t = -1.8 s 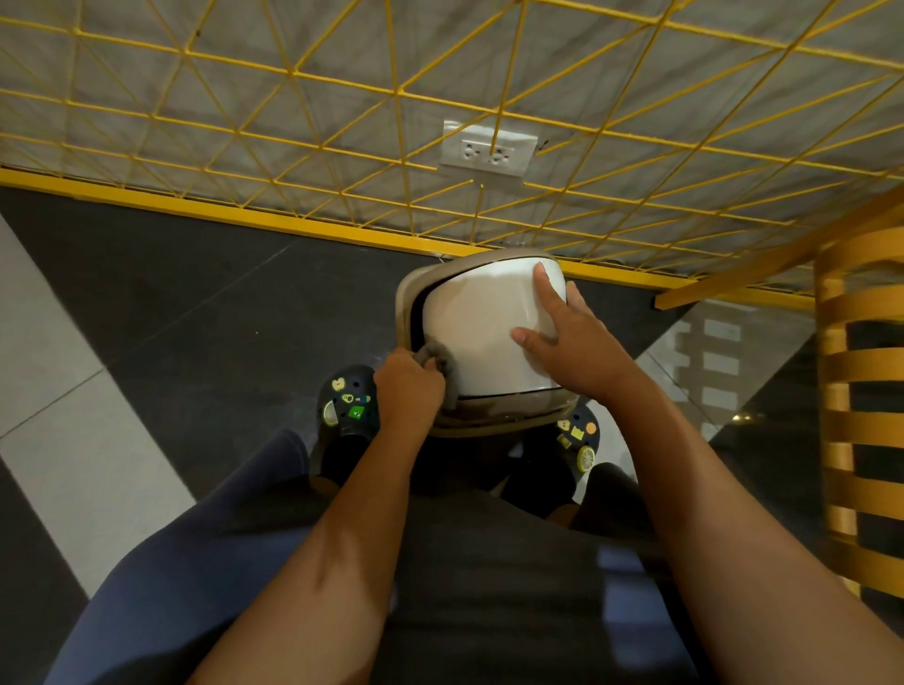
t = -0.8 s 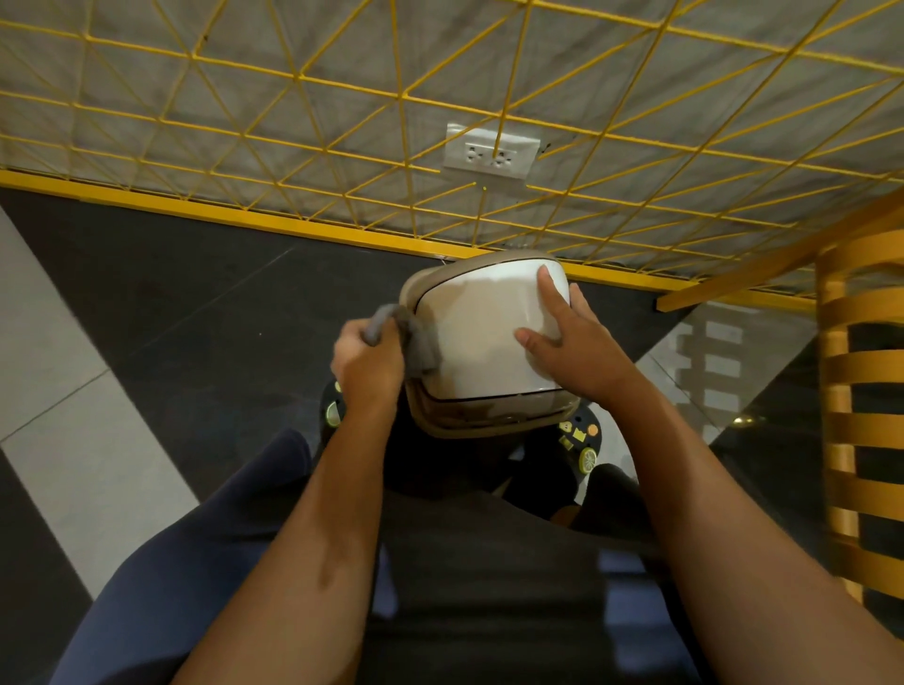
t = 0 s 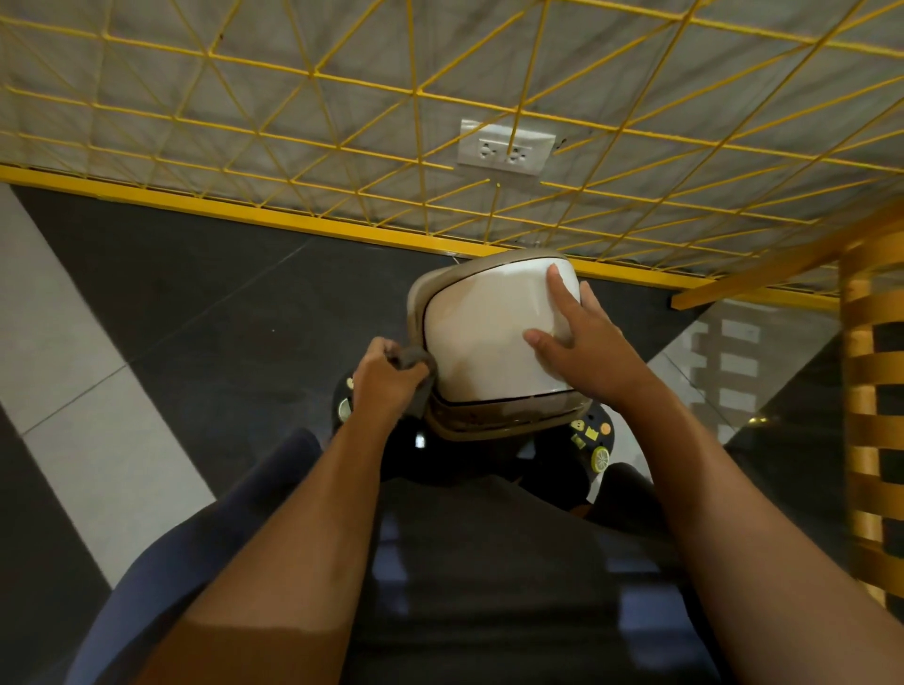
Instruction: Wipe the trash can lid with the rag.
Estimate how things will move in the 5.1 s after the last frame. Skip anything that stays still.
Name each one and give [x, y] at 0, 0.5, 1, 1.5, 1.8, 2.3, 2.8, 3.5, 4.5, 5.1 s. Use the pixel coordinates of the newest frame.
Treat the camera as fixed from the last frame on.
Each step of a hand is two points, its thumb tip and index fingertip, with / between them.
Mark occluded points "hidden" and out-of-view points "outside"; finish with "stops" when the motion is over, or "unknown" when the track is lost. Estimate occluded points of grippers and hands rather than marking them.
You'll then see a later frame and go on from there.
gray rag: [417, 371] [401, 306] [404, 411] [421, 339] [414, 335] [447, 325] [430, 313] [439, 307] [419, 282] [455, 377]
beige trash can with white swing lid: [499, 342] [494, 337] [492, 340] [526, 316] [523, 316] [520, 314] [523, 313] [524, 312] [521, 312] [517, 310]
left hand: [423, 361]/[403, 356] [414, 312]/[399, 310] [405, 402]/[398, 402] [422, 330]/[407, 326] [420, 325]/[399, 325] [456, 323]/[436, 310] [434, 303]/[425, 306] [443, 297]/[442, 308] [418, 285]/[407, 286] [469, 377]/[457, 379]
right hand: [523, 325]/[551, 257] [516, 325]/[550, 259] [518, 322]/[551, 258] [557, 306]/[617, 276] [551, 307]/[610, 283] [513, 320]/[531, 273] [499, 355]/[490, 304] stops

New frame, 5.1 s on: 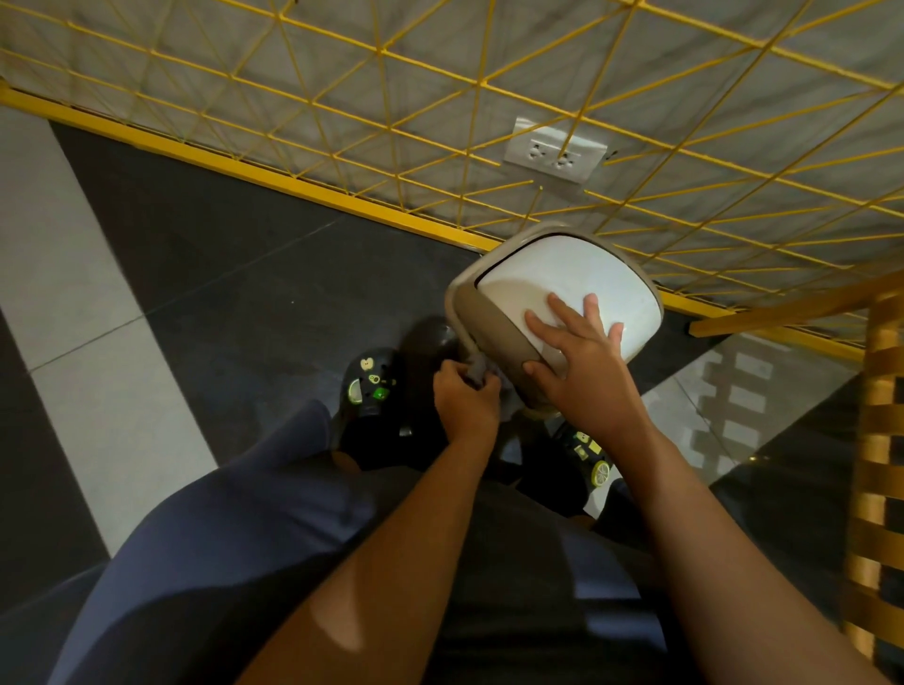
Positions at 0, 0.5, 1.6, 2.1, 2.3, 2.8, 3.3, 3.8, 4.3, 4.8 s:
gray rag: [477, 371] [450, 323] [441, 310] [492, 360] [494, 367] [476, 349] [497, 314] [464, 343] [453, 331] [504, 298]
beige trash can with white swing lid: [552, 314] [554, 315] [555, 316] [555, 317] [554, 316] [554, 316] [555, 317] [549, 318] [566, 313] [574, 329]
left hand: [491, 374]/[480, 374] [466, 325]/[449, 327] [453, 314]/[444, 312] [500, 356]/[487, 344] [504, 362]/[490, 351] [483, 341]/[467, 331] [504, 313]/[487, 294] [474, 337]/[455, 325] [462, 326]/[444, 315] [513, 296]/[506, 289]
right hand: [529, 355]/[527, 304] [527, 354]/[526, 303] [526, 355]/[524, 302] [533, 348]/[525, 301] [536, 346]/[525, 301] [537, 348]/[525, 301] [535, 348]/[524, 300] [580, 396]/[555, 278] [540, 362]/[576, 273] [530, 350]/[590, 284]

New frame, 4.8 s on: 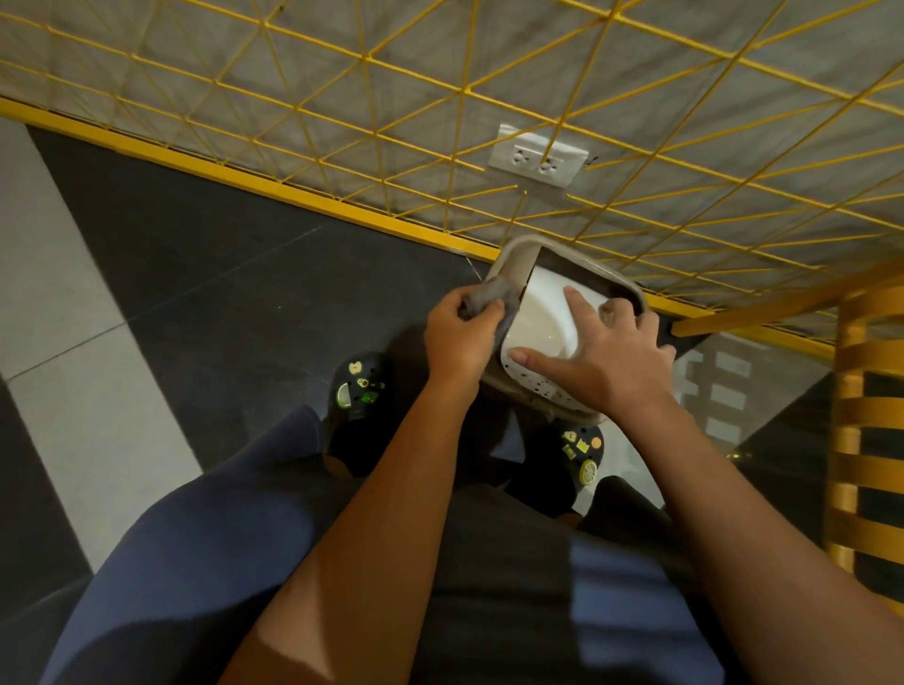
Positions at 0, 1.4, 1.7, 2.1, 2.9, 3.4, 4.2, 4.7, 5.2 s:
gray rag: [490, 299] [465, 345] [486, 341] [486, 370] [540, 303] [532, 265] [563, 264] [489, 250] [470, 352]
beige trash can with white swing lid: [559, 329] [559, 332] [558, 332] [559, 334] [542, 321] [548, 321] [545, 321] [544, 323] [537, 322]
left hand: [499, 298]/[492, 291] [473, 336]/[469, 336] [490, 336]/[478, 326] [483, 361]/[465, 357] [548, 322]/[547, 289] [531, 267]/[529, 245] [590, 273]/[583, 257] [498, 245]/[479, 232] [480, 346]/[462, 338]
right hand: [517, 350]/[574, 285] [514, 368]/[571, 288] [515, 368]/[570, 287] [605, 372]/[623, 284] [552, 361]/[618, 316] [547, 360]/[613, 319] [552, 364]/[616, 323] [550, 361]/[618, 323] [534, 356]/[562, 295]

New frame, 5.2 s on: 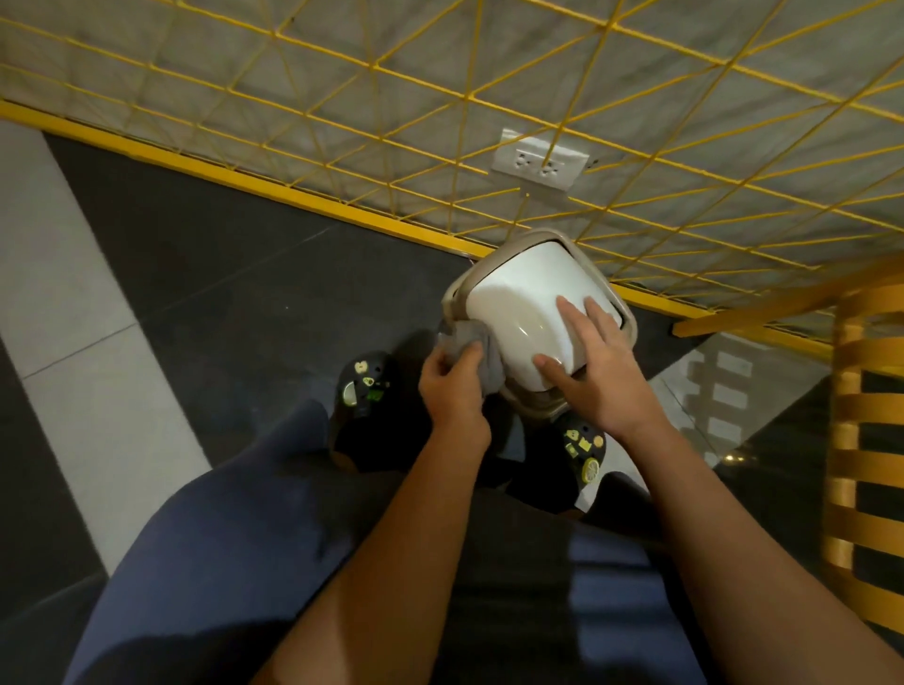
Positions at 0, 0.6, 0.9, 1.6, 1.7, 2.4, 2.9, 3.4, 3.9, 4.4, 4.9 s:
gray rag: [473, 349] [481, 336] [465, 338] [473, 354] [485, 371] [517, 387] [490, 388] [476, 367] [474, 366] [510, 408] [466, 356]
left hand: [483, 343]/[465, 336] [495, 334]/[482, 332] [471, 332]/[460, 333] [477, 346]/[469, 342] [494, 368]/[487, 364] [523, 381]/[511, 377] [499, 387]/[483, 384] [486, 359]/[463, 364] [485, 361]/[465, 366] [521, 405]/[503, 408] [473, 350]/[458, 349]

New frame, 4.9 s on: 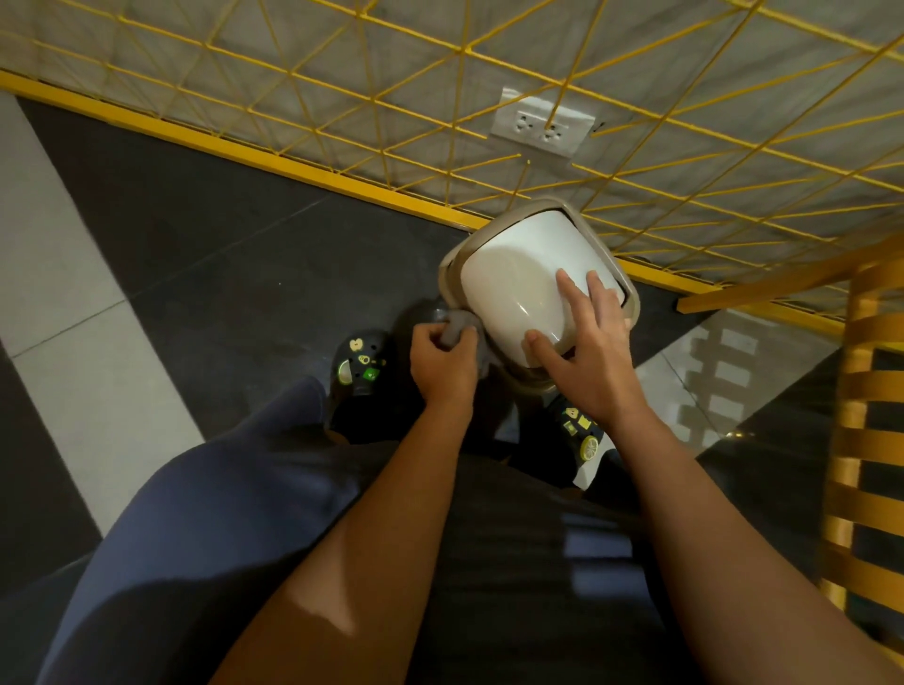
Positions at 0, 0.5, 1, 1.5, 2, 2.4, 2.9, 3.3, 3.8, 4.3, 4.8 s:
gray rag: [462, 333] [579, 306] [614, 371] [555, 324] [544, 310] [595, 282] [608, 374] [633, 333] [621, 402] [595, 370] [598, 370]
beige trash can with white swing lid: [538, 294] [560, 298] [553, 300] [557, 294] [559, 291] [550, 291] [563, 296] [563, 294] stops
left hand: [470, 326]/[454, 326] [584, 278]/[578, 283] [533, 336]/[575, 288] [505, 296]/[569, 265] [516, 320]/[574, 232] [513, 327]/[574, 241] [559, 364]/[591, 279] [562, 358]/[593, 287] [578, 362]/[595, 286] [569, 368]/[615, 309] [571, 367]/[620, 313]
right hand: [529, 332]/[562, 271] [574, 315]/[570, 289] [622, 373]/[635, 362] [536, 357]/[538, 326] [527, 349]/[537, 309] [592, 281]/[599, 269] [603, 359]/[617, 352] [643, 327]/[637, 324] [635, 384]/[620, 386] [593, 353]/[621, 351] [603, 346]/[624, 344]

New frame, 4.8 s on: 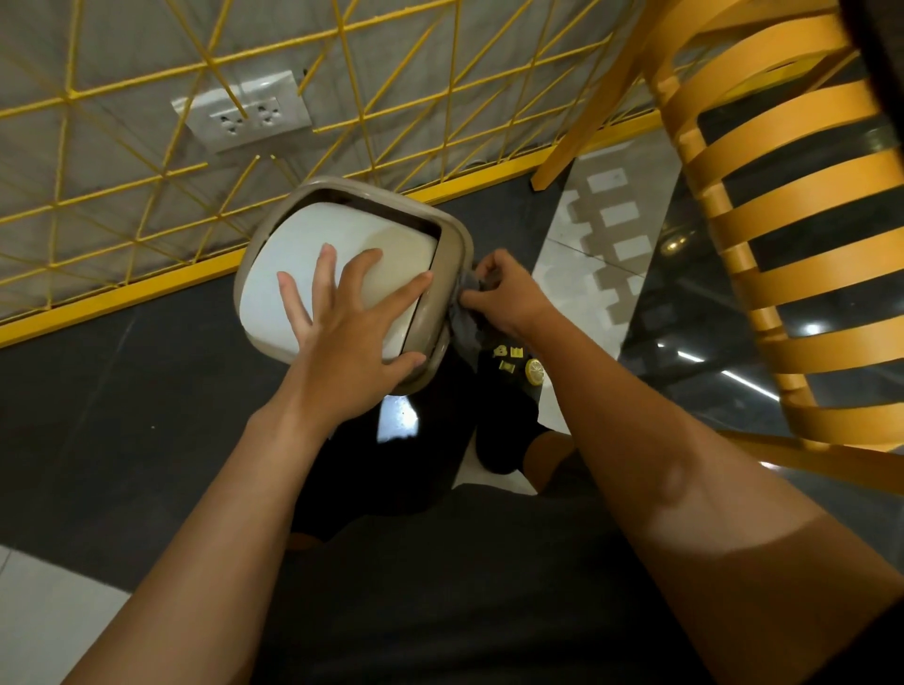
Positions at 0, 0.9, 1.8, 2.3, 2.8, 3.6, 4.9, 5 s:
gray rag: [469, 319] [461, 333] [455, 343] [457, 345] [471, 289] [453, 347] [456, 352] [451, 378]
beige trash can with white swing lid: [353, 284] [354, 279] [355, 278] [354, 279] [354, 277] [329, 291] stops
left hand: [423, 348]/[430, 265] [405, 345]/[424, 256] [408, 344]/[438, 261] [410, 342]/[438, 261] [412, 341]/[438, 258] [357, 373]/[406, 321] [373, 367]/[417, 298] [399, 361]/[422, 281]
right hand: [457, 293]/[475, 279] [447, 311]/[473, 303] [447, 339]/[464, 334] [440, 343]/[461, 338] [458, 282]/[472, 277] [444, 312]/[442, 321] [432, 325]/[443, 342] [433, 344]/[436, 363]

